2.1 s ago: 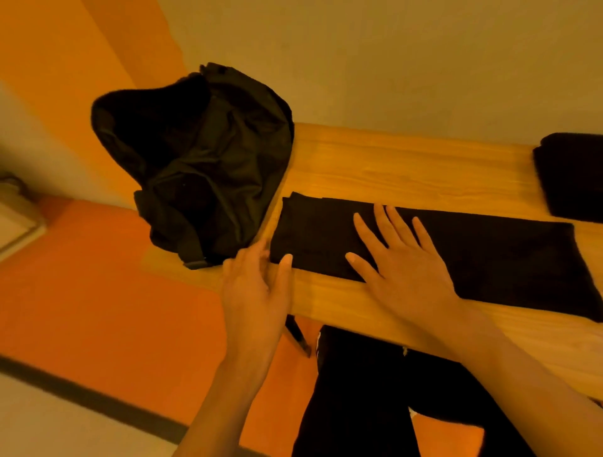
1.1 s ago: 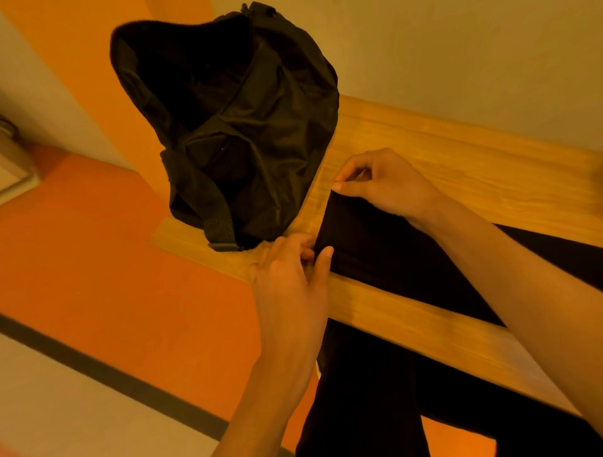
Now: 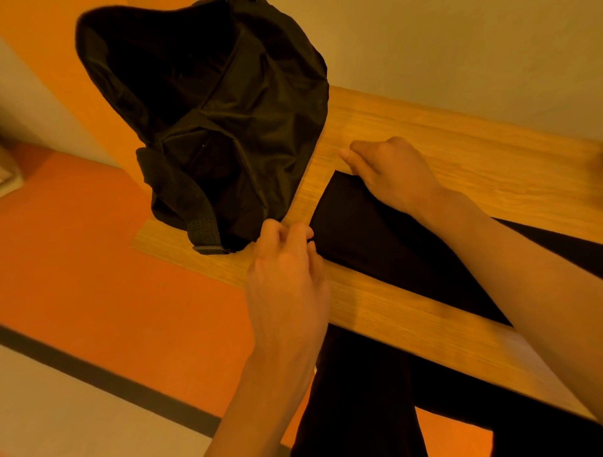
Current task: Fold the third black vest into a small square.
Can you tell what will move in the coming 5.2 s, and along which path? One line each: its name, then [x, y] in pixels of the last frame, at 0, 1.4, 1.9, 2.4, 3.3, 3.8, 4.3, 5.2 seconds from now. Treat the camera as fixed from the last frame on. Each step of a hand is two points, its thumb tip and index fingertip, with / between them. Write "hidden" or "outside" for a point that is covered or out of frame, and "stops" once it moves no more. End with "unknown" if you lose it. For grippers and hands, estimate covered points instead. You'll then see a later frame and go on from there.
black vest: [457, 266] [472, 260] [482, 261] [487, 254] [498, 244] [509, 242] [500, 231] [541, 225]
left hand: [307, 245]/[313, 236] [411, 239]/[380, 178] [451, 220]/[398, 167] [452, 205]/[413, 155] [523, 167]/[493, 121] [554, 155]/[524, 107] [547, 195]/[531, 141] [551, 307]/[514, 235]
right hand: [341, 151]/[358, 173] [589, 285]/[588, 233] [595, 298]/[587, 225] outside/[594, 265] [536, 348]/[561, 261] [545, 308]/[586, 231] [499, 295]/[521, 228] [519, 288]/[519, 232]

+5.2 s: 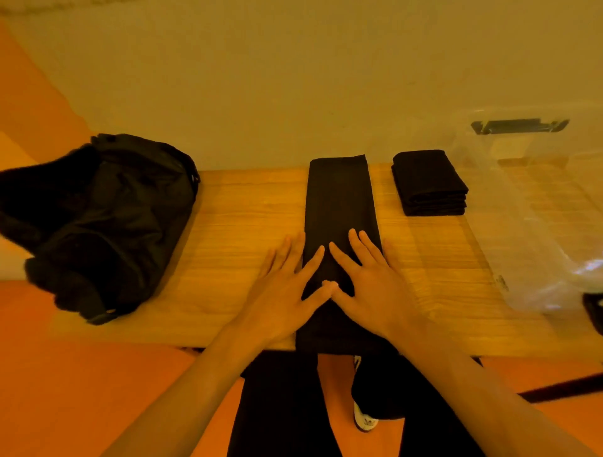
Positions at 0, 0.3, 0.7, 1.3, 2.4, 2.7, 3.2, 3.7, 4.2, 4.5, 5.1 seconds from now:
black vest: [341, 231] [341, 241] [341, 241] [341, 248] [340, 250] [342, 237] [341, 234] [340, 233] stops
left hand: [336, 284]/[324, 243] [331, 371]/[328, 301] [299, 352]/[317, 326] [299, 352]/[314, 334] [311, 257]/[316, 262] [305, 235]/[305, 245] [314, 244]/[309, 238] [313, 237]/[303, 231] [316, 239]/[306, 230] [341, 266]/[325, 227] [341, 265]/[312, 218]
right hand: [324, 278]/[330, 239] [342, 325]/[341, 277] [373, 357]/[365, 319] [384, 353]/[376, 327] [378, 247]/[373, 259] [371, 235]/[370, 245] [366, 234]/[372, 245] [369, 229]/[374, 240] [362, 239]/[372, 224] [345, 253]/[358, 221] [347, 255]/[359, 222]

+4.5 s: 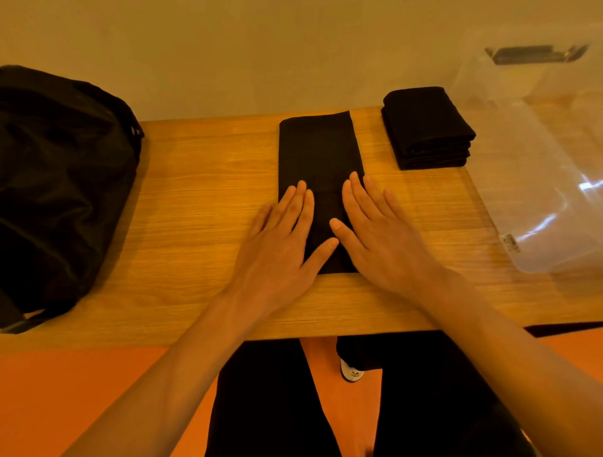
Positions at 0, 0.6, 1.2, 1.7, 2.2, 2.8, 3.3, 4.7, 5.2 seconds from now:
black vest: [325, 191] [325, 191] [325, 191] [329, 204] [329, 203] [328, 197] [331, 212] [328, 214] [330, 217]
left hand: [331, 235]/[309, 188] [331, 233]/[293, 176] [335, 231]/[299, 182] [299, 120]/[277, 126] [299, 129]/[293, 119] [299, 127]/[293, 105] [290, 192]/[301, 175] [291, 243]/[282, 232] [291, 254]/[277, 243]
right hand: [335, 219]/[348, 178] [338, 220]/[349, 179] [337, 218]/[346, 181] [329, 118]/[349, 115] [338, 118]/[351, 116] [341, 113]/[348, 97] [367, 179]/[354, 166] [374, 234]/[388, 220] [377, 243]/[391, 230]

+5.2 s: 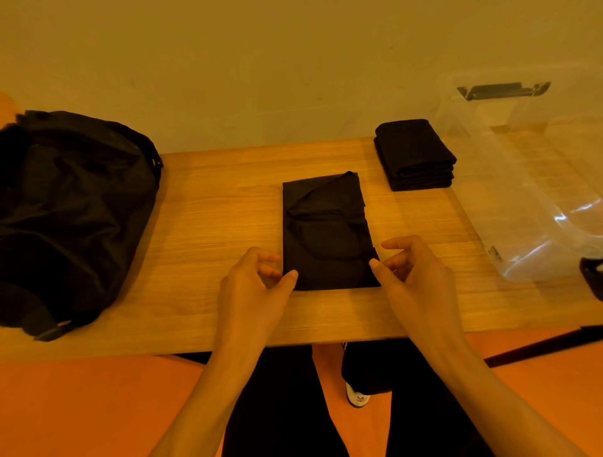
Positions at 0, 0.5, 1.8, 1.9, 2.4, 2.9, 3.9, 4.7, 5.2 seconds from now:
left hand: [294, 267]/[281, 257] [288, 223]/[277, 226] [288, 210]/[292, 207] [288, 211]/[290, 209] [288, 172]/[292, 162] [331, 209]/[343, 186] [345, 218]/[348, 183] [347, 220]/[356, 191] [321, 203]/[311, 175]
right hand: [372, 256]/[383, 244] [352, 218]/[364, 220] [365, 207]/[361, 203] [364, 207]/[360, 204] [358, 172]/[352, 162] [369, 191]/[361, 173] [357, 189]/[347, 176] [359, 179]/[348, 173] [332, 189]/[335, 163]

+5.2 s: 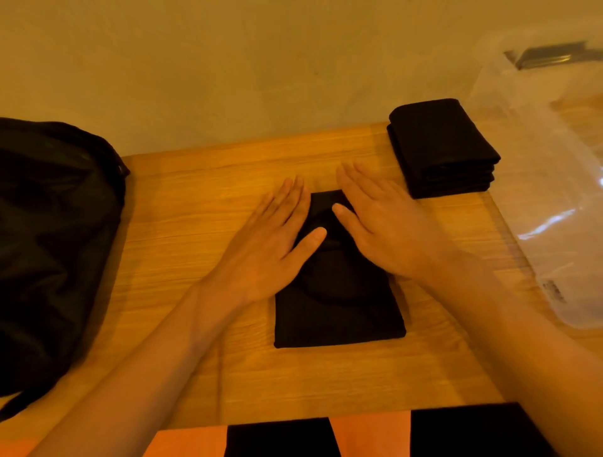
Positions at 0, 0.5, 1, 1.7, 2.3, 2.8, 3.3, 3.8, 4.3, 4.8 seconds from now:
black vest: [334, 269] [334, 269] [334, 269] [334, 269] [328, 262] [337, 351] [325, 298] [326, 300] [322, 297] [321, 300]
left hand: [323, 229]/[309, 184] [308, 220]/[293, 172] [264, 233]/[252, 178] [301, 377]/[298, 300] [285, 341]/[290, 329] [287, 399]/[291, 390] [257, 269]/[267, 267] [275, 266]/[273, 267] [283, 262]/[273, 261] [271, 267]/[269, 252]
right hand: [337, 205]/[340, 166] [327, 205]/[335, 157] [356, 218]/[366, 166] [369, 349]/[374, 268] [410, 351]/[384, 319] [431, 383]/[411, 363] [364, 243]/[350, 235] [366, 245]/[359, 244] [354, 251]/[354, 244] [341, 270]/[326, 233]

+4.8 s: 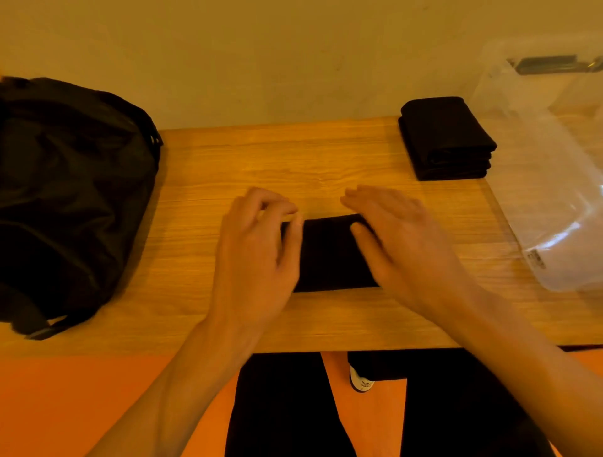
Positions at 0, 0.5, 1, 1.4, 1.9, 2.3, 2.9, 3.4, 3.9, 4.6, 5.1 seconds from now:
left hand: [298, 213]/[294, 205] [318, 248]/[302, 202] [267, 246]/[266, 241] [290, 252]/[281, 244] [290, 215]/[287, 212] [291, 206]/[288, 206] [287, 210]/[285, 214] [311, 218]/[300, 196] [319, 241]/[302, 196] [319, 239]/[306, 199] [318, 238]/[285, 212]
right hand: [356, 224]/[344, 194] [351, 238]/[353, 194] [384, 225]/[398, 186] [376, 239]/[390, 203] [377, 214]/[376, 212] [379, 205]/[377, 209] [378, 205]/[376, 205] [368, 217]/[372, 195] [354, 244]/[364, 198] [355, 238]/[360, 197] [349, 222]/[353, 201]

